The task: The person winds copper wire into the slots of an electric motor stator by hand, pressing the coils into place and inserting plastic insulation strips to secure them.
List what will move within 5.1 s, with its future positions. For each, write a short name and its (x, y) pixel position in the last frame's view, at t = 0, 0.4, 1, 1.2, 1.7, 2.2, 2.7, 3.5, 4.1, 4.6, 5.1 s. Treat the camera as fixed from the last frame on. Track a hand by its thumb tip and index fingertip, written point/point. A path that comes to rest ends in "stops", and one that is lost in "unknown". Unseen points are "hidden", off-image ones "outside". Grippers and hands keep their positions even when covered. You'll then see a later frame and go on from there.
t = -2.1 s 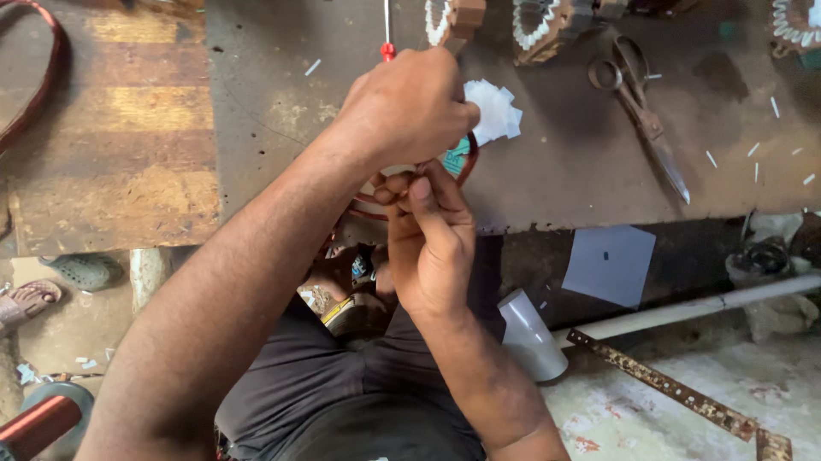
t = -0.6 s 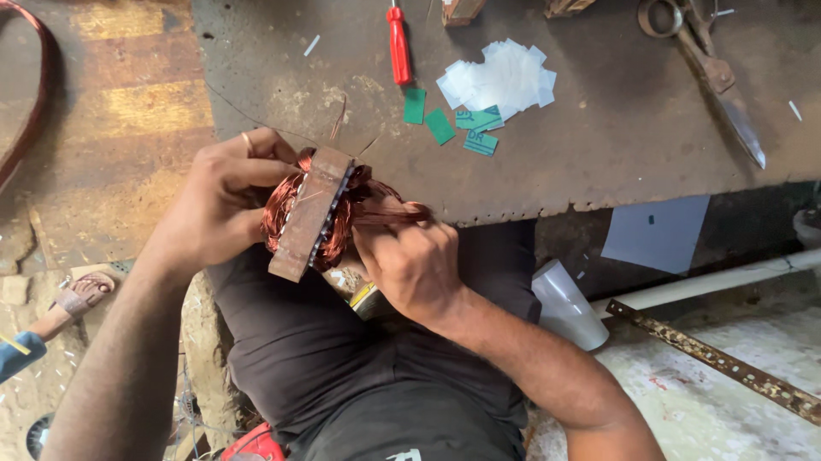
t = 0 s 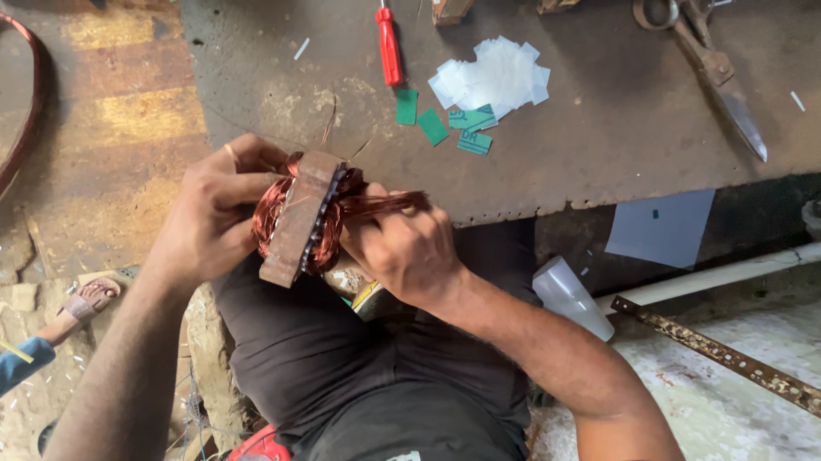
copper wire coil: (377, 205) (376, 203) (374, 200) (374, 201) (373, 196) (371, 196) (369, 198) (369, 190) (368, 191) (366, 184) (360, 186)
left hand: (292, 212)/(305, 189) (295, 212)/(306, 197) (294, 204)/(301, 188) (293, 205)/(303, 187) (286, 200)/(295, 182) (281, 203)/(287, 182) (262, 197)/(261, 197) (263, 189)/(264, 161) (263, 197)/(271, 171) (285, 209)/(279, 178) (273, 210)/(273, 176)
right hand: (338, 228)/(353, 219) (339, 233)/(348, 216) (340, 226)/(354, 215) (343, 225)/(361, 225) (345, 224)/(351, 217) (348, 221)/(348, 205) (346, 220)/(352, 211) (366, 218)/(347, 199) (345, 218)/(349, 211) (352, 214)/(366, 215) (334, 209)/(371, 229)

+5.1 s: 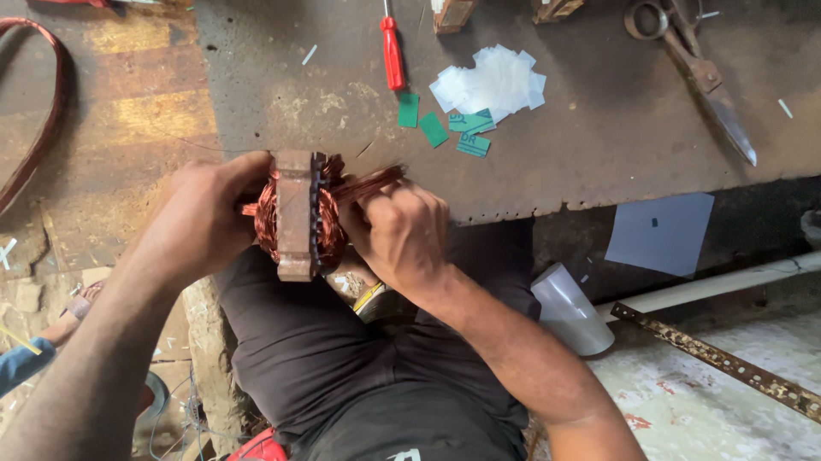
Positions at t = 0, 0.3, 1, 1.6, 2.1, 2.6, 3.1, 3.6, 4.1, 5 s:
motor stator with copper windings: (296, 215) (293, 215) (308, 223) (312, 198) (320, 204) (322, 204) (319, 206) (318, 209) (318, 206) (312, 208)
copper wire coil: (364, 184) (362, 184) (373, 208) (380, 198) (385, 212) (377, 222) (371, 227) (368, 236) (369, 234) (363, 240)
left hand: (279, 206)/(280, 174) (262, 203)/(265, 160) (286, 205)/(281, 180) (282, 200)/(288, 154) (270, 207)/(287, 159) (272, 208)/(306, 190) (276, 212)/(314, 188) (297, 209)/(317, 187) (294, 204)/(315, 177) (305, 202)/(312, 163)
right hand: (339, 206)/(374, 226) (362, 217)/(364, 203) (342, 288)/(344, 241) (378, 228)/(357, 218) (401, 222)/(419, 213) (397, 221)/(392, 209) (374, 223)/(375, 213) (369, 217)/(368, 206) (367, 221)/(372, 210) (375, 226)/(374, 209)

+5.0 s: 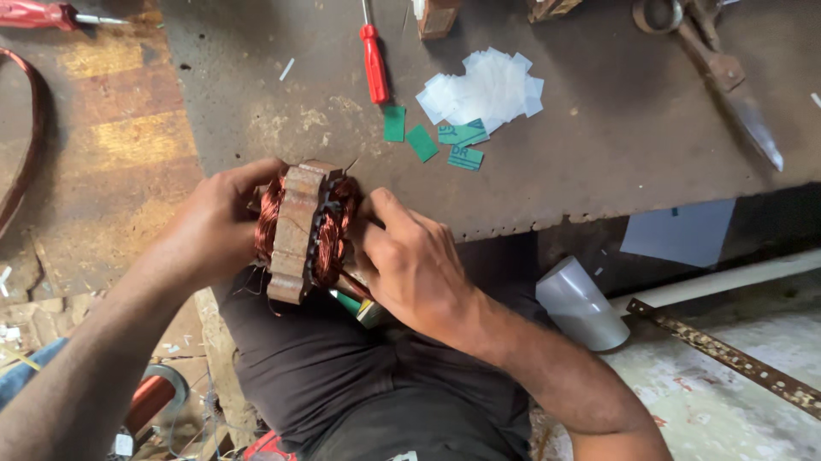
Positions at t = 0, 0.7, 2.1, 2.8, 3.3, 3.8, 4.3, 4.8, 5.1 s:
motor stator with copper windings: (299, 232) (311, 228) (274, 243) (273, 243) (290, 255) (294, 248) stops
copper wire coil: (351, 262) (375, 271) (369, 226) (350, 205) (346, 238) (350, 216) (347, 206) stops
left hand: (294, 224)/(301, 183) (283, 215)/(309, 172) (278, 214)/(291, 168) (300, 213)/(291, 164) (313, 215)/(318, 177) (287, 215)/(287, 156) (268, 219)/(267, 200) (314, 243)/(327, 229) (322, 239)/(330, 222)
right hand: (363, 251)/(360, 235) (411, 262)/(371, 237) (418, 248)/(403, 247) (428, 225)/(403, 190) (382, 296)/(374, 283) (345, 271)/(344, 248) (351, 268)/(358, 249) (345, 268)/(344, 240) (346, 258)/(343, 235)

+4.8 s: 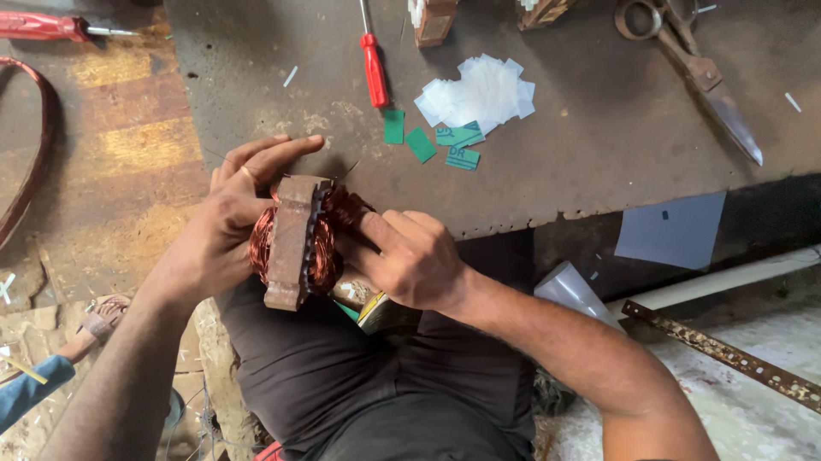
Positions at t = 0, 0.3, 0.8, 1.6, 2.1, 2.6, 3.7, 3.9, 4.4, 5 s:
copper wire coil: (346, 207) (345, 205) (340, 196) (339, 192) (340, 192) (337, 192) (329, 190) (335, 188) (335, 191) (342, 202)
left hand: (312, 241)/(324, 226) (320, 236)/(327, 220) (297, 231)/(308, 207) (295, 232)/(305, 207) (297, 226)/(304, 203) (288, 228)/(290, 203) (275, 226)/(276, 198) (280, 223)/(283, 196) (296, 221)/(280, 202) (308, 226)/(316, 167)
right hand: (343, 264)/(342, 237) (344, 255)/(340, 233) (342, 244)/(343, 215) (335, 234)/(340, 212) (334, 231)/(344, 211) (336, 231)/(344, 215) (333, 232)/(336, 217) (331, 235)/(337, 212) (352, 226)/(345, 213) (370, 243)/(337, 232)

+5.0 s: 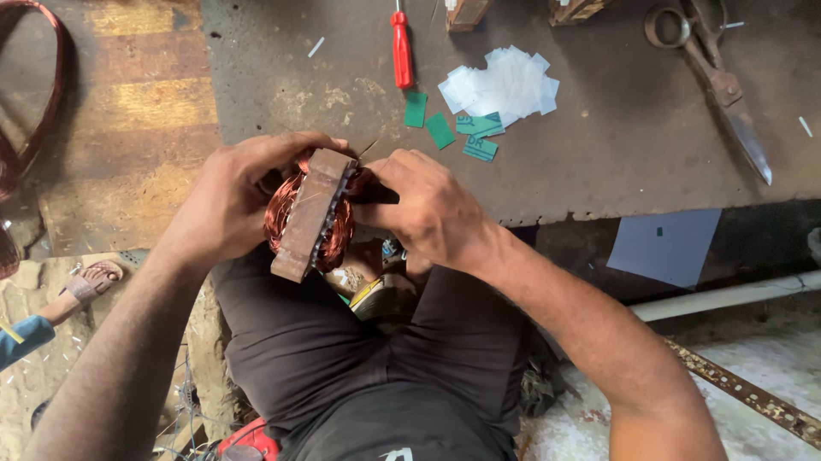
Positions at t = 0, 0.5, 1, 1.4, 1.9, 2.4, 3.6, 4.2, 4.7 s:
white plastic insulation strip: hidden hidden hidden (474, 220) (383, 322) (372, 241) hidden hidden hidden
left hand: (322, 202)/(336, 142) (314, 202)/(336, 143) (309, 204)/(318, 135) (234, 272)/(205, 269) (376, 330)/(376, 307) (161, 304)/(184, 307) (297, 193)/(302, 158) (312, 189)/(313, 157) (307, 191)/(311, 163)
right hand: (383, 225)/(351, 210) (388, 252)/(370, 228) (519, 145)/(533, 111) (479, 237)/(485, 228) (393, 330)/(398, 312) (387, 265)/(393, 255) (363, 217)/(363, 208) (365, 220)/(370, 209) (381, 218)/(352, 201)

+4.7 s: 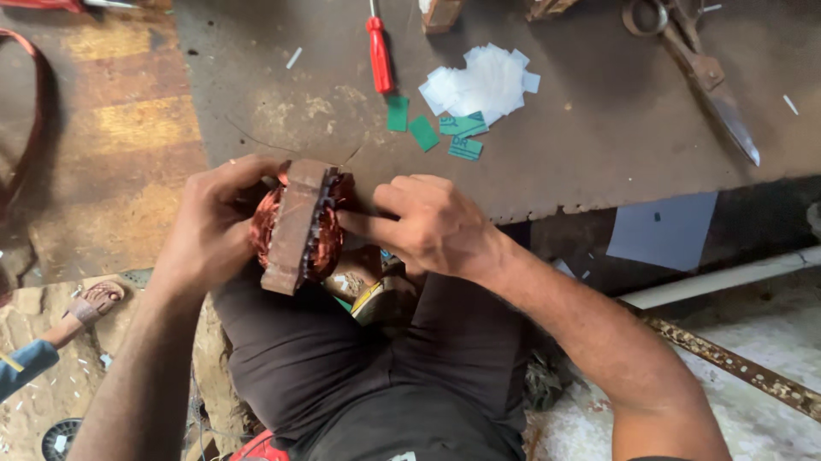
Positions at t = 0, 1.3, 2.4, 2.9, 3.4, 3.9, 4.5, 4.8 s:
left hand: (295, 204)/(298, 174) (317, 218)/(331, 149) (269, 208)/(276, 184) (269, 204)/(270, 180) (276, 202)/(275, 182) (289, 214)/(293, 185) (263, 219)/(317, 179) (262, 224)/(303, 185)
right hand: (371, 227)/(341, 212) (377, 237)/(376, 236) (328, 203)/(337, 180) (331, 206)/(324, 186) (327, 204)/(324, 175) (348, 232)/(336, 210) (326, 193)/(328, 137) (326, 196)/(320, 146)

